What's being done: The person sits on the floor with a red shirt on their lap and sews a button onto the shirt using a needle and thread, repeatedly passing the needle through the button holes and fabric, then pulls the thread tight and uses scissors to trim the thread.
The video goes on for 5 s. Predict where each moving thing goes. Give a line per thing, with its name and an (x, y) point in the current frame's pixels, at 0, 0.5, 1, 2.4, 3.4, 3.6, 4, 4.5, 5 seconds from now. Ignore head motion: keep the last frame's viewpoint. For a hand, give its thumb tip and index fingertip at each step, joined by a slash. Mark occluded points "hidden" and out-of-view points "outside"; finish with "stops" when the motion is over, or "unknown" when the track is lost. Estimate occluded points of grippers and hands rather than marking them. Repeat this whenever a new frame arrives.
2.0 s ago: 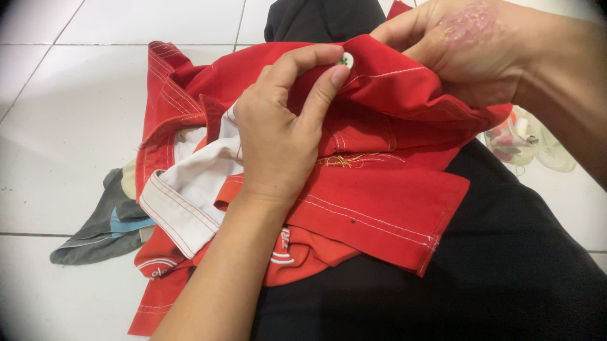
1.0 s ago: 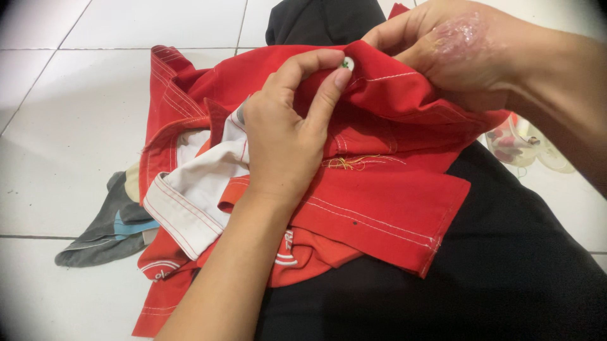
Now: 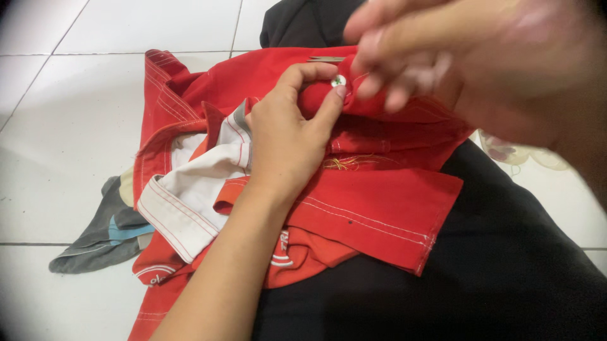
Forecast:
small white button: (339, 81) (337, 78) (332, 84) (331, 73) (335, 74) (337, 75) (330, 74) (324, 70) (323, 67)
sewing needle with thread: hidden hidden hidden hidden (428, 9) (423, 14) (411, 44) (377, 56) (352, 65)
left hand: (340, 90)/(330, 78) (339, 87)/(323, 65) (334, 90)/(321, 68) (328, 83)/(314, 59) (334, 77)/(327, 69) (332, 85)/(326, 80) (333, 75)/(323, 73) (320, 73)/(320, 82) (316, 66)/(326, 71)
right hand: (393, 47)/(382, 46) (343, 89)/(345, 79) (343, 85)/(342, 77) (400, 116)/(418, 117) (462, 15)/(433, 46) (452, 20)/(424, 47) (440, 51)/(412, 68) (476, 36)/(462, 38) (370, 67)/(369, 70)

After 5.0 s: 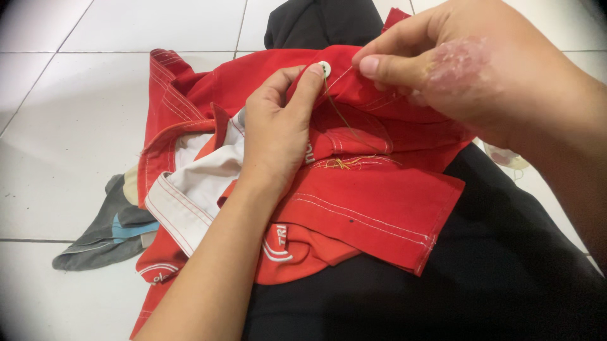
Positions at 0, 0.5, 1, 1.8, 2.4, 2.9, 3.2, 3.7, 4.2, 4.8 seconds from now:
small white button: (323, 69) (326, 68) (328, 69) hidden hidden (325, 71) (327, 67) (331, 58) (335, 67) (337, 70)
sewing needle with thread: (352, 66) (358, 55) (339, 69) hidden hidden hidden hidden hidden hidden hidden
left hand: (316, 67)/(326, 72) (313, 72)/(323, 68) (317, 72)/(323, 67) (329, 85)/(324, 79) (329, 91)/(328, 85) (318, 78)/(315, 73) (321, 77)/(320, 69) (323, 66)/(320, 57) (326, 73)/(328, 61) (326, 74)/(331, 64)
right hand: (369, 69)/(368, 72) (373, 68)/(360, 49) (351, 74)/(344, 47) (347, 79)/(340, 47) (334, 86)/(323, 58) (337, 54)/(337, 23) (334, 49)/(327, 14) (351, 30)/(361, 59) (342, 57)/(336, 72) (351, 38)/(343, 52)

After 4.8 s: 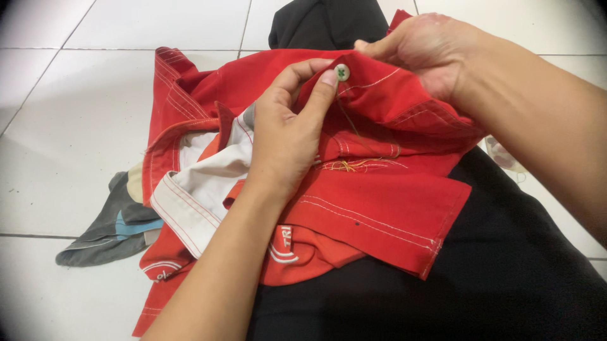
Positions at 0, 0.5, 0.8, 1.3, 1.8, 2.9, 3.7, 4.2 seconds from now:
small white button: (341, 72) (340, 81) (339, 85) (334, 96) hidden (309, 101) (312, 93) (313, 83)
left hand: (330, 76)/(335, 66) (332, 76)/(340, 78) (333, 80)/(337, 81) (325, 88)/(324, 92) (323, 103)/(314, 110) (295, 95)/(305, 98) (299, 91)/(310, 86) (306, 90)/(309, 74)
right hand: (355, 40)/(347, 54) outside/(396, 3) (364, 28)/(367, 49) (357, 55)/(356, 73) (360, 69)/(356, 69) (373, 44)/(385, 57) (365, 30)/(373, 41) (344, 64)/(328, 68)

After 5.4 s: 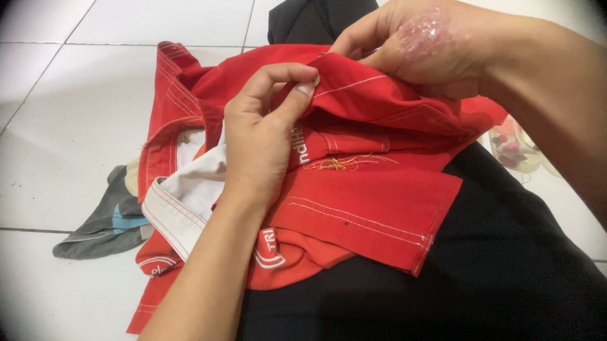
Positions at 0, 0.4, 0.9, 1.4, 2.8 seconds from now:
small white button: (315, 80) (317, 76) (323, 80) (324, 79) (335, 93)
left hand: (307, 83)/(312, 71) (315, 84)/(313, 66) (319, 85)/(321, 69) (322, 85)/(322, 71) (333, 99)/(329, 88)
right hand: (343, 78)/(336, 84) (350, 79)/(336, 79) (352, 76)/(334, 79) (351, 79)/(331, 76) (357, 91)/(340, 89)

